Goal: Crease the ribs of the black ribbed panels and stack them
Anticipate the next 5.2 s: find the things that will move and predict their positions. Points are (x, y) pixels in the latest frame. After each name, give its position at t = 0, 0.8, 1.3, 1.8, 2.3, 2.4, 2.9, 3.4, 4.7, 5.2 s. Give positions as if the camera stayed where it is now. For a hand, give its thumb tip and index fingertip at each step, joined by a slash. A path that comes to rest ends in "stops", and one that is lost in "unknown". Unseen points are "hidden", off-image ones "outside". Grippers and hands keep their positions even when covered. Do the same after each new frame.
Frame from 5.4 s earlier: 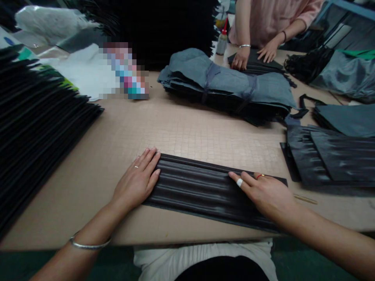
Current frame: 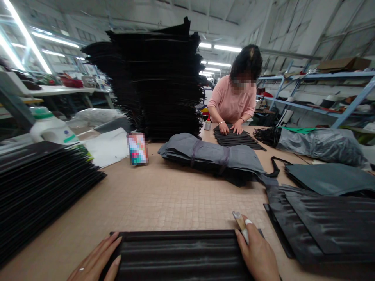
wooden-handled creasing tool: (240, 223) (194, 236) (202, 210) (275, 211) (237, 229) (233, 231) (180, 265) (264, 265) hidden (286, 233)
left hand: (119, 258)/(123, 234) (120, 265)/(129, 235) (121, 267)/(132, 237) (119, 267)/(131, 233) (125, 251)/(131, 227) (127, 244)/(131, 224) (126, 243)/(133, 224) (128, 244)/(134, 223) (126, 247)/(133, 223) (125, 246)/(133, 221)
right hand: (240, 228)/(240, 217) (147, 244)/(140, 238) (165, 235)/(158, 237) (246, 232)/(231, 237) unknown

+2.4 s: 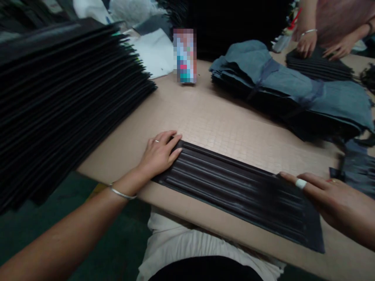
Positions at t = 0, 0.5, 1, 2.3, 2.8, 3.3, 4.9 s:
wooden-handled creasing tool: (279, 176) (228, 181) (329, 220) hidden outside (298, 202) (304, 208)
left hand: (179, 150)/(179, 137) (178, 149)/(182, 137) (179, 150)/(182, 136) (178, 151)/(181, 137) (177, 150)/(180, 135) (176, 150)/(178, 136) (175, 159)/(180, 141)
right hand: (314, 193)/(281, 176) (188, 166)/(177, 154) (274, 197)/(241, 179) (188, 161)/(183, 163) (297, 195)/(266, 189) (334, 219)/(297, 198) (345, 232)/(304, 206)

